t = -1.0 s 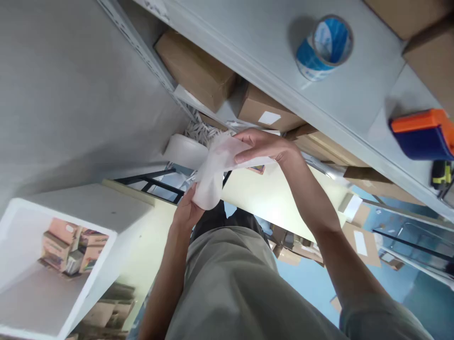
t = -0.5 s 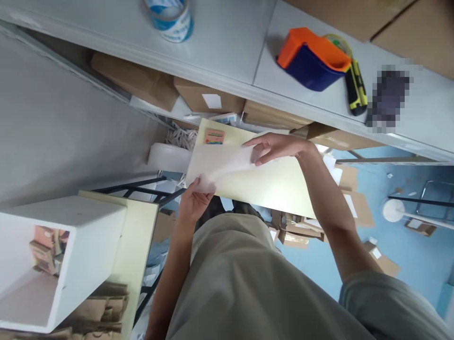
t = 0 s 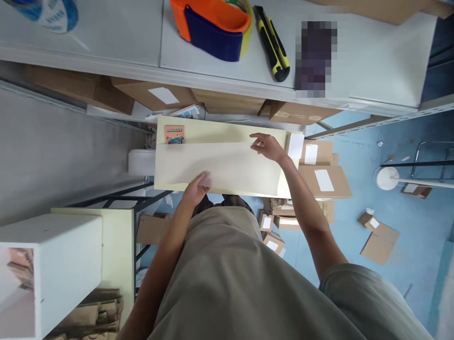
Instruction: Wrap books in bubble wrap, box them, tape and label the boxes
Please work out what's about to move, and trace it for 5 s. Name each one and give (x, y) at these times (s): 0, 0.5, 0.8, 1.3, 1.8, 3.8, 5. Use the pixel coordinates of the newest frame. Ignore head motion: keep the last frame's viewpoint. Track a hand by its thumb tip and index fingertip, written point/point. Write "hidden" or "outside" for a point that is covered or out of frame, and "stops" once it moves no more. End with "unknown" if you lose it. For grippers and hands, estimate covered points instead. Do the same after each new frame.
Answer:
translucent bubble wrap sheet: (217, 165) (218, 167) (217, 168) (218, 166) (218, 166) (213, 167) (206, 166)
small orange book with blue picture: (175, 136) (175, 136) (175, 136) (172, 138) (181, 133) (251, 164) (246, 164)
left hand: (204, 174)/(204, 172) (219, 180)/(217, 181) (203, 178)/(201, 168) (180, 153)/(177, 149) (177, 134)/(173, 135) (248, 164)/(248, 166) (248, 168)/(242, 165)
right hand: (252, 147)/(249, 138) (260, 153)/(258, 147) (254, 152)/(256, 144) (221, 180)/(222, 169) (218, 182)/(221, 171) (270, 171)/(269, 172) (258, 155)/(255, 154)

